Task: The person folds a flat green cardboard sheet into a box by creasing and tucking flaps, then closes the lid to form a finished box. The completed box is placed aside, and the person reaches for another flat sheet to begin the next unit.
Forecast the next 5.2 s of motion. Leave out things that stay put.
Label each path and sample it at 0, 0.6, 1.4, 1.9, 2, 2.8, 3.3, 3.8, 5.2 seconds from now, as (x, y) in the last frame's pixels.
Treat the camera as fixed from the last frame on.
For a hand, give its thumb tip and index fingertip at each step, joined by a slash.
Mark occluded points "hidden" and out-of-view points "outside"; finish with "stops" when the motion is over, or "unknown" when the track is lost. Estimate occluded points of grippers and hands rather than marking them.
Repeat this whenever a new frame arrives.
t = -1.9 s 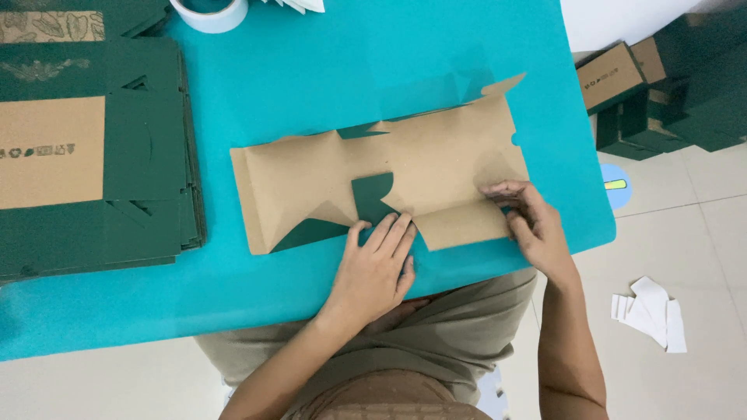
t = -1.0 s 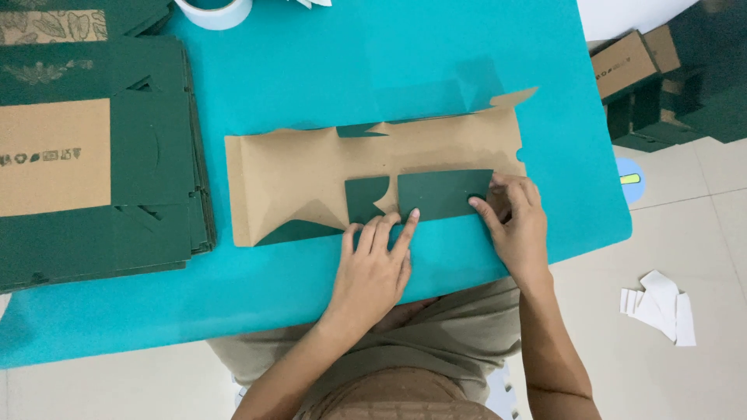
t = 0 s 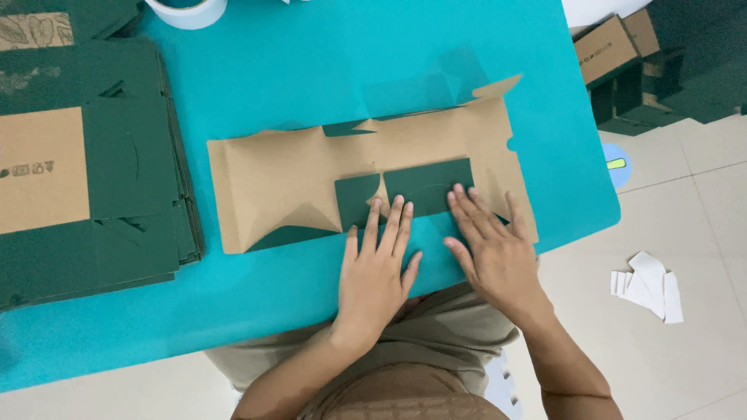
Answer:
green and kraft cardboard box: (371, 177) (367, 179) (365, 176) (367, 175) (367, 174) (367, 171) (358, 173) (349, 173) (355, 187)
left hand: (422, 256)/(411, 210) (475, 253)/(477, 207) (474, 248)/(482, 204) (471, 250)/(469, 200) (469, 252)/(465, 203) (422, 230)/(422, 212) (416, 210)/(410, 215) (414, 217)/(407, 229) (335, 260)/(346, 258)
right hand: (439, 242)/(439, 201) (480, 259)/(502, 191) (500, 186)/(529, 154) (491, 192)/(527, 140) (500, 191)/(531, 142) (525, 207)/(526, 202) (496, 209)/(497, 203) (460, 211)/(450, 209) (465, 223)/(464, 222)

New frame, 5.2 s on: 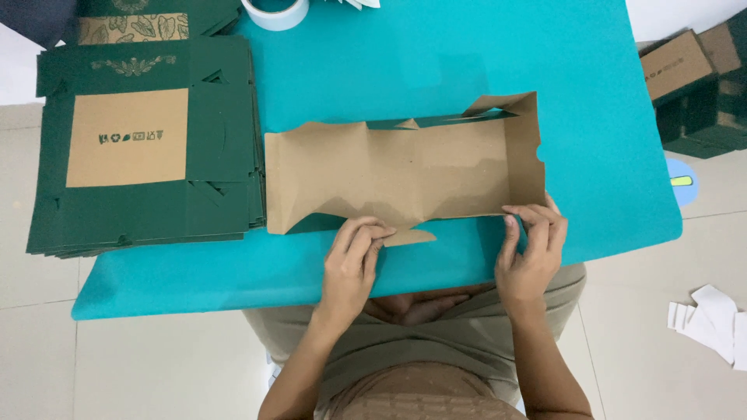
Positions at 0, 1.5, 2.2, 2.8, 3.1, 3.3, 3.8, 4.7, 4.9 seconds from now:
green and kraft cardboard box: (406, 170) (401, 162) (396, 157) (452, 137) (442, 139) (439, 137) (440, 143) (460, 143) (458, 145)
left hand: (382, 236)/(393, 234) (431, 223)/(453, 217) (439, 271)/(429, 235) (367, 160)/(376, 135) (412, 255)/(381, 183) (392, 235)/(370, 194) (383, 215)/(367, 213) (399, 233)/(388, 218) (402, 233)/(393, 218)
right hand: (509, 213)/(509, 211) (475, 222)/(474, 221) (538, 110)/(517, 93) (423, 267)/(416, 225) (409, 265)/(402, 226) (439, 219)/(431, 189) (476, 195)/(480, 194) (454, 212)/(453, 208) (444, 219)/(423, 210)

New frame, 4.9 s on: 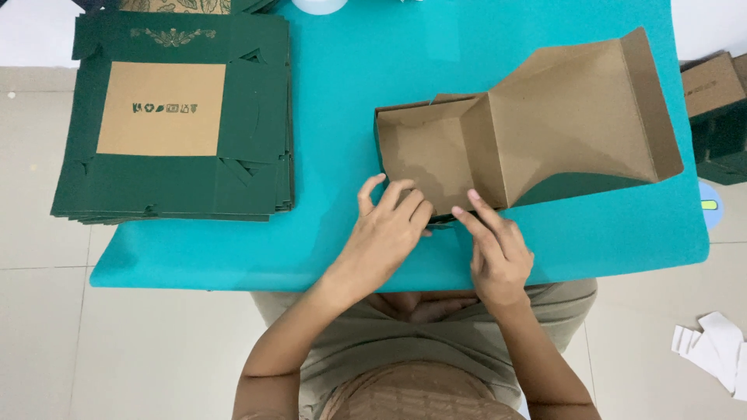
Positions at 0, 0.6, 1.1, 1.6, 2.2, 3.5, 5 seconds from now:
green and kraft cardboard box: (500, 145) (498, 142) (496, 144) (497, 144) (475, 142) (440, 143) (442, 146)
left hand: (429, 229)/(422, 213) (429, 227)/(425, 222) (396, 221)/(392, 225) (419, 222)/(411, 225) (427, 244)/(422, 240) (386, 194)/(355, 136) (368, 189)/(369, 135)
right hand: (475, 218)/(456, 207) (472, 217)/(456, 210) (469, 218)/(461, 218) (467, 220)/(460, 220) (469, 223)/(469, 222) (519, 202)/(523, 145) (489, 185)/(492, 145)

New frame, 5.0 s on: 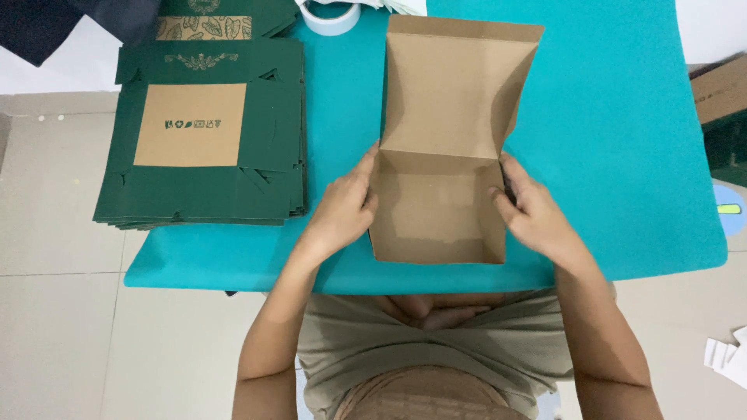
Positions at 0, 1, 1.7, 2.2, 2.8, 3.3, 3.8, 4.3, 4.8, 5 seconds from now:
green and kraft cardboard box: (445, 154) (447, 149) (444, 179) (444, 181) (442, 197) (445, 202) (443, 200) stops
left hand: (375, 196)/(375, 145) (395, 96)/(379, 40) (355, 149)/(378, 117) (356, 154)/(374, 122) (367, 223)/(380, 190) (372, 230)/(381, 197) (369, 238)/(383, 197) (396, 245)/(395, 207) (402, 253)/(396, 212) (407, 258)/(397, 212)
right hand: (493, 191)/(495, 152) (509, 102)/(550, 29) (536, 155)/(543, 131) (487, 148)/(540, 125) (524, 217)/(490, 191) (516, 239)/(494, 203) (523, 259)/(494, 205) (493, 246)/(479, 218) (491, 247)/(471, 222) (494, 246)/(468, 222)

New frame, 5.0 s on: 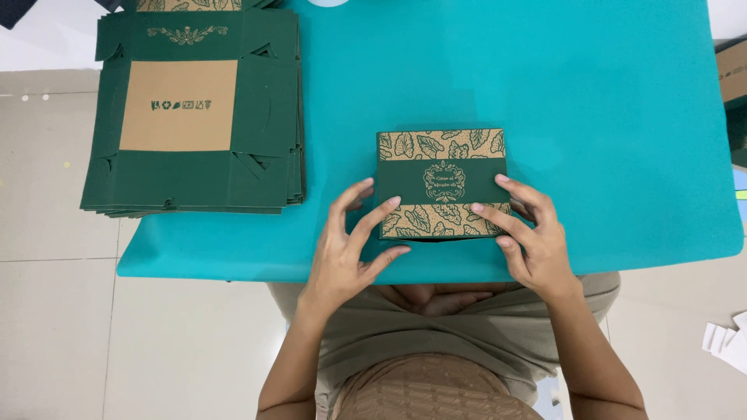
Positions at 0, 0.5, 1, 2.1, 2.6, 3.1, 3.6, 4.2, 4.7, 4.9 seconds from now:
green and kraft cardboard box: (444, 183) (445, 186) (445, 187) (432, 191) (427, 192) (575, 65) outside outside outside outside
left hand: (409, 248)/(398, 199) (416, 257)/(403, 204) (435, 302)/(424, 226) (421, 174)/(425, 113) (380, 239)/(366, 205) (600, 94)/(563, 30) outside outside outside outside
right hand: (501, 236)/(474, 210) (482, 259)/(470, 214) (463, 280)/(461, 222) (451, 176)/(460, 116) (508, 227)/(513, 181) (666, 89)/(685, 59) outside outside outside outside

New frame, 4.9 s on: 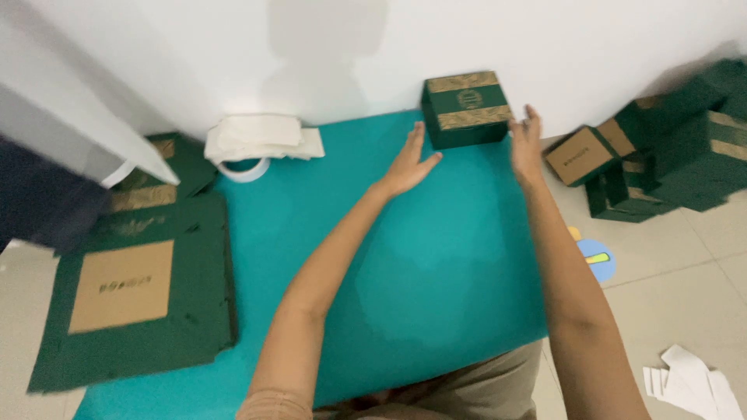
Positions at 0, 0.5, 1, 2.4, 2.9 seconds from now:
flat green cardboard sheet: (131, 252) (131, 252) (125, 263) (106, 276) (29, 233)
left hand: (446, 153)/(426, 124) (277, 337)/(281, 324) (195, 371)/(182, 314) (33, 284)/(55, 253) outside
right hand: (515, 120)/(529, 107) (400, 317)/(379, 289) (344, 344)/(337, 304) (262, 375)/(237, 335) (174, 350)/(148, 325)

